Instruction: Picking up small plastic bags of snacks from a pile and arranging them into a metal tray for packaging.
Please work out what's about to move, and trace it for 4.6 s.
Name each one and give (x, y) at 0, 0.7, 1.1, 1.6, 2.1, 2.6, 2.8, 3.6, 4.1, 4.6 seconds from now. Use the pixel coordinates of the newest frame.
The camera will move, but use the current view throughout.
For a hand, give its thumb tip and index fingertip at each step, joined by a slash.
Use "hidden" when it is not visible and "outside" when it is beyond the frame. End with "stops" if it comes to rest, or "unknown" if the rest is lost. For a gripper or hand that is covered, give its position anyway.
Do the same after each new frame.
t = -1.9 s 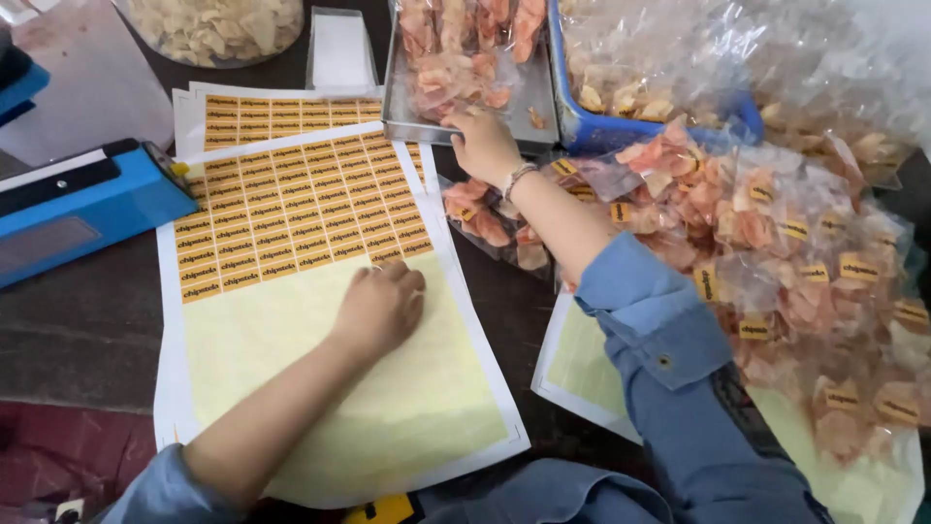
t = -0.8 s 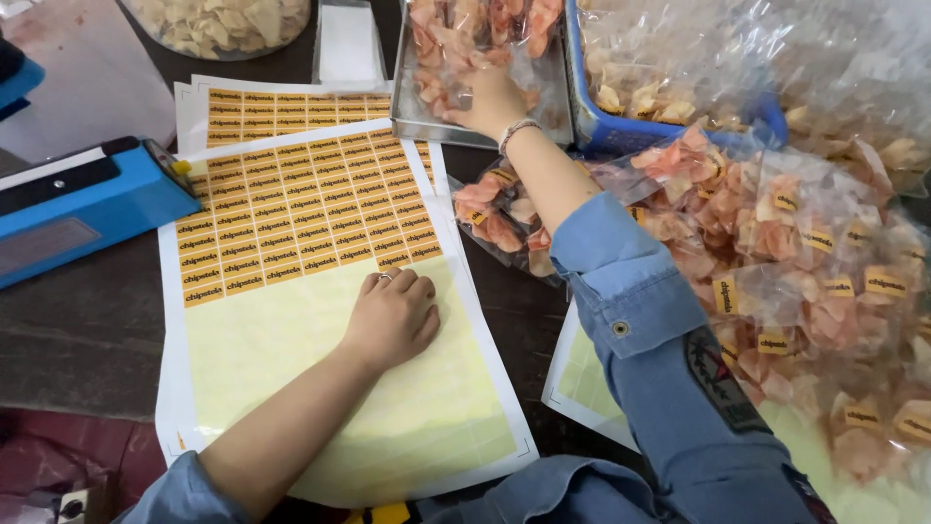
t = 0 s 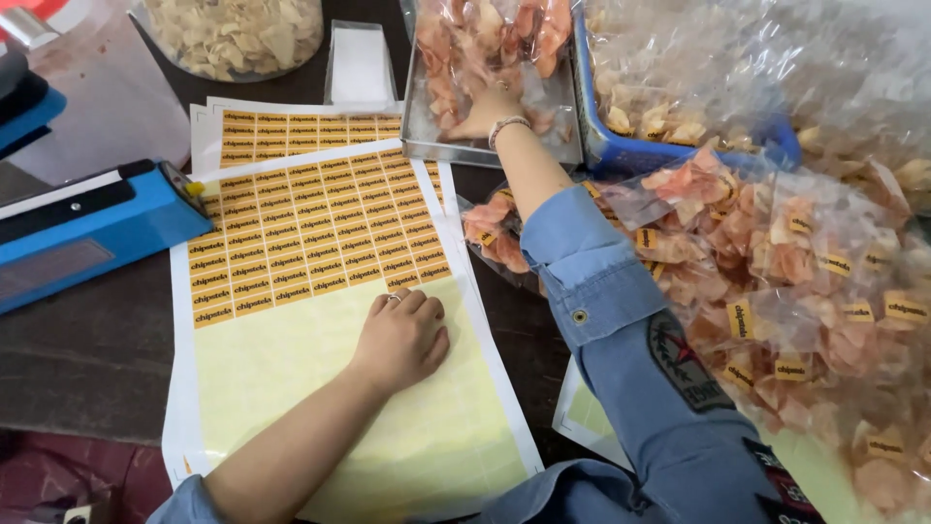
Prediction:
small bunch of unlabeled snack bags: (465, 99) (463, 91) (450, 191) (473, 317) stops
bunch of pink and cream snack bags: hidden hidden hidden hidden (488, 59) (491, 47) (497, 46) (481, 56) (463, 51) (470, 46)
left hand: (442, 331)/(432, 321) (443, 334)/(434, 323) (445, 338)/(434, 323) (445, 351)/(443, 284) (422, 322)/(430, 276) (414, 327)/(428, 274) (416, 322)/(429, 276) (415, 320)/(430, 279) (420, 307)/(432, 277) (416, 309)/(432, 278)
right hand: (440, 140)/(462, 79) (476, 115)/(481, 108) (489, 231)/(484, 229) (546, 327)/(528, 325) (494, 149)/(491, 64) (511, 61)/(530, 50) (510, 67)/(517, 61) (474, 75)/(512, 20) (426, 71)/(481, 14) (437, 76)/(458, 38)

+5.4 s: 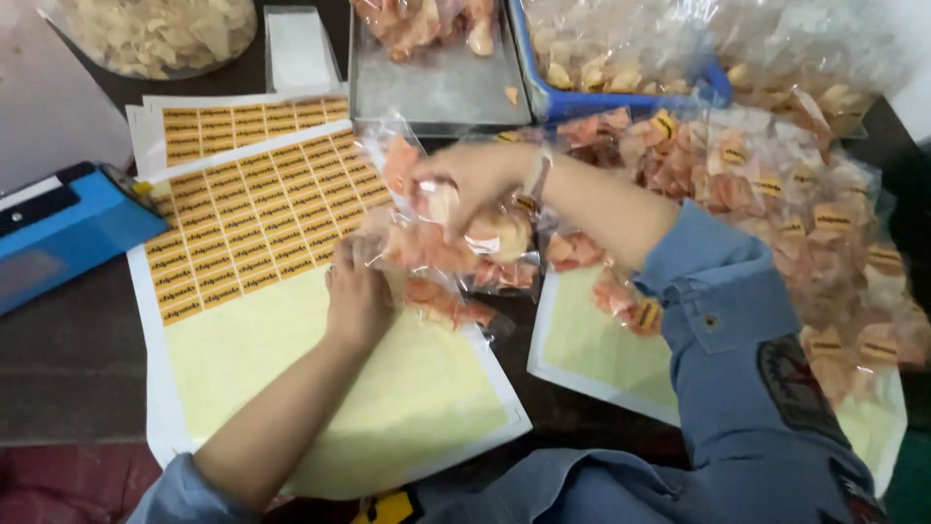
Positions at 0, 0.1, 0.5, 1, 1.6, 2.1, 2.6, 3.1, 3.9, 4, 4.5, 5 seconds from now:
square metal tray: (433, 55) (433, 55) (433, 55) (438, 56) (421, 72) (408, 82) (405, 84) (350, 118) (251, 201) (237, 207) (265, 215) (258, 216)
loose chip: (511, 95) (511, 95) (511, 95) (511, 95) (507, 124) (502, 139) hidden hidden (408, 268) (400, 274) (415, 302) (413, 301)
bunch of pink and cream snack bags: (444, 211) (447, 251) (459, 256) (428, 278) (428, 278) (428, 278) (428, 278) (428, 278) hidden hidden hidden hidden
unlabeled bag of red chips: hidden hidden hidden hidden hidden hidden hidden (373, 93) (447, 146) (445, 171) hidden hidden
handful of unlabeled snack bags: hidden hidden hidden hidden hidden hidden hidden (281, 60) (243, 163) (227, 168) (220, 180) (195, 201)
bunch of red chip bags: hidden hidden hidden hidden hidden hidden hidden hidden (280, 274) (270, 283) (285, 310) (298, 316)
left hand: (386, 287)/(383, 245) (376, 282)/(373, 239) (342, 265)/(356, 231) (368, 171)/(348, 162) (353, 115)/(334, 140) (332, 170)/(313, 166) (327, 192)/(302, 190) (284, 237)/(258, 216) (146, 344)/(109, 309) (128, 358)/(90, 317) (145, 382)/(109, 346) (147, 389)/(107, 360)
right hand: (449, 248)/(413, 204) (465, 280)/(429, 224) (505, 273)/(462, 190) (450, 134)/(440, 122) (423, 145)/(419, 138) (443, 38)/(480, 8) outside (382, 136)/(352, 80) (456, 164)/(444, 129) (445, 200)/(445, 166) (232, 180)/(221, 71) (190, 215)/(168, 111)

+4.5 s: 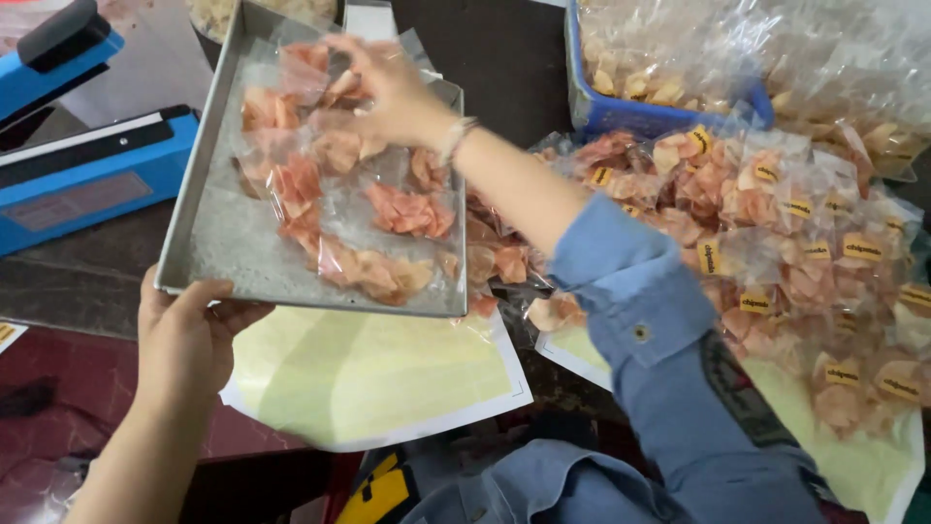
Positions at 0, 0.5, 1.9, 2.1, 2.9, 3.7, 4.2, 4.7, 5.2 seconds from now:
square metal tray: (329, 172) (324, 169) (253, 161) (251, 162) (237, 152) (236, 147) (240, 152) (224, 137) (356, 71)
loose chip: (448, 266) (447, 262) hidden hidden hidden hidden hidden (397, 230) (499, 150)
handful of unlabeled snack bags: (313, 116) (290, 131) (346, 122) (329, 144) (435, 205) (483, 180) (483, 180) hidden hidden
bunch of red chip bags: (337, 247) (348, 253) (336, 249) (333, 246) (333, 220) (328, 213) (362, 214) (473, 159) (510, 151)
left hand: (220, 281)/(196, 249) (221, 286)/(195, 257) (176, 286)/(121, 241) (176, 281)/(120, 239) (180, 279)/(109, 238) (180, 279)/(108, 247) (179, 277)/(118, 252) (155, 266)/(108, 245) (276, 152)/(260, 149)
right hand: (314, 127)/(320, 37) (276, 152)/(271, 65) (318, 139)/(359, 120) (298, 174)/(294, 84) (442, 229)/(411, 176) (320, 255)/(320, 216) (345, 209)/(351, 207) (483, 128)/(497, 145) (500, 155)/(492, 129)

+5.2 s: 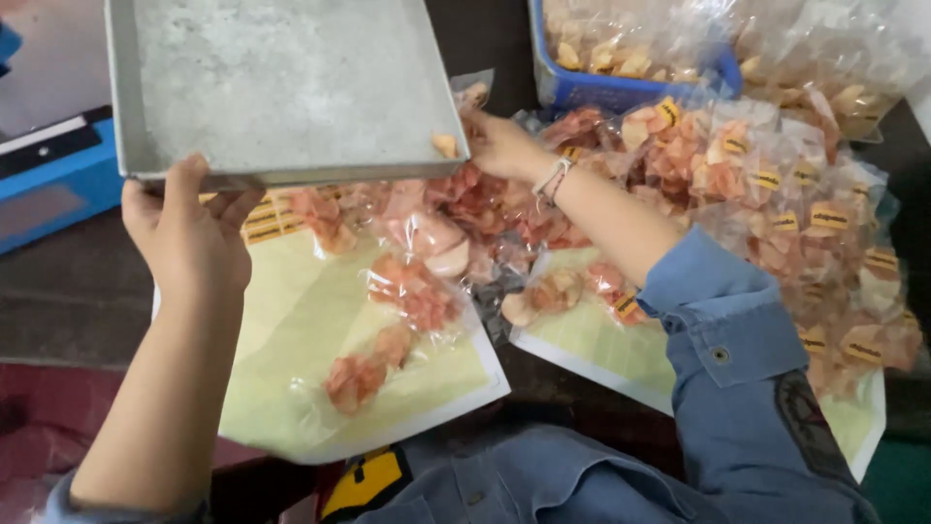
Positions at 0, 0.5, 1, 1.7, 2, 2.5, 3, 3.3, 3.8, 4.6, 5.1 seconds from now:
square metal tray: (279, 65) (416, 12) (438, 4) outside outside outside (265, 76) (184, 202) (178, 332) (147, 375) (137, 393)
loose chip: (445, 144) (510, 90) (516, 69) (513, 47) (511, 34) (506, 5) (462, 155) (385, 279) (369, 410) (345, 450) (337, 469)
left hand: (197, 161)/(179, 159) (342, 70)/(323, 71) (374, 55)/(360, 67) (371, 34)/(359, 43) (363, 41)/(350, 44) outside (107, 163)/(119, 158) outside outside/(6, 455) outside outside
right hand: (454, 144)/(445, 116) (524, 167)/(521, 131) (629, 198)/(623, 156) (631, 212)/(630, 189) (593, 196)/(585, 166) (475, 260)/(435, 180) (445, 174)/(435, 152) (360, 400)/(308, 318) (383, 263)/(358, 241) (383, 307)/(345, 239) (356, 191)/(356, 186)

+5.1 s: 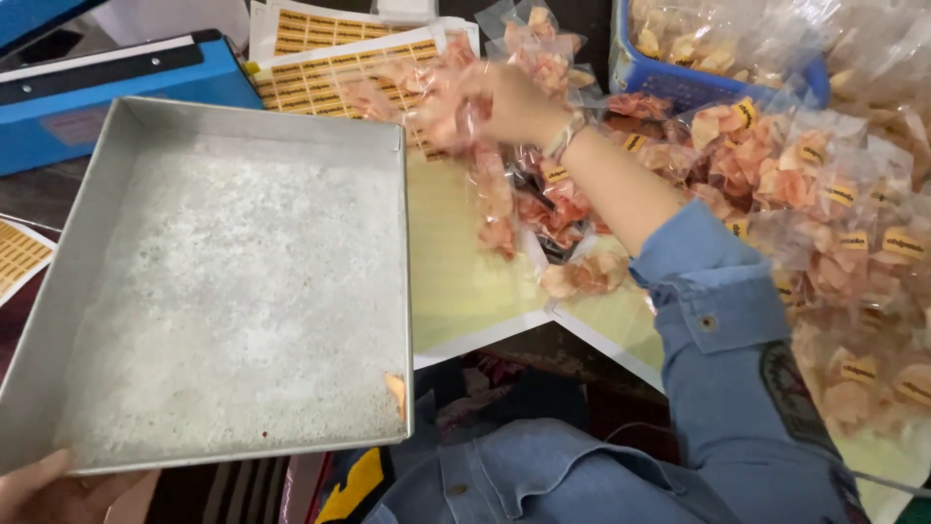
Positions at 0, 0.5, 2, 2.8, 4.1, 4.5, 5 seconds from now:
square metal tray: (233, 277) (219, 281) (348, 257) (417, 257) (441, 247) stops
loose chip: (396, 390) (388, 384) (466, 361) (524, 342) (551, 332) stops
yellow-labeled bag of chips: hidden hidden hidden hidden (730, 221) (729, 220) (706, 133)
yellow-labeled bag of chips: hidden hidden hidden hidden outside (905, 273) (898, 211)
left hand: (74, 448)/(89, 391) (73, 455)/(60, 401) (241, 390)/(221, 343) (337, 378)/(311, 341) (741, 241)/(767, 194) (747, 245)/(755, 208) (737, 155)/(732, 132)
right hand: (455, 128)/(456, 121) (381, 185)/(350, 121) (513, 192)/(495, 149) (526, 157)/(517, 94) (852, 274)/(914, 251) (881, 292)/(908, 290) (863, 239)/(908, 231)

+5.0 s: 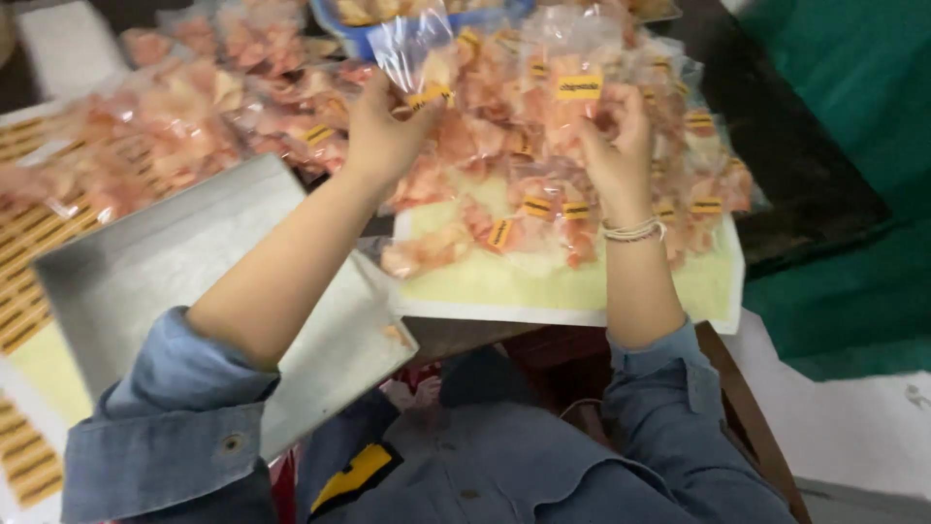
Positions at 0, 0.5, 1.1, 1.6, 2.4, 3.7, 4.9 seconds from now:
yellow-labeled bag of chips: (425, 84) (63, 208) (24, 255) (30, 251) (39, 253) (47, 245) (47, 245)
yellow-labeled bag of chips: (577, 90) (238, 157) (117, 213) (124, 218) (132, 232) (132, 232) (133, 209)
yellow-labeled bag of chips: hidden hidden hidden hidden hidden (536, 90) (214, 190)
left hand: (438, 100)/(422, 81) (65, 212)/(40, 207) (40, 251)/outside (115, 262)/(4, 246) (158, 322)/(130, 298) (11, 364)/outside (178, 265)/(172, 240)
right hand: (574, 124)/(597, 102) (250, 186)/(247, 145) (139, 237)/(136, 205) (152, 250)/(148, 187) (398, 351)/(363, 330) (523, 110)/(553, 77) (223, 197)/(227, 186)

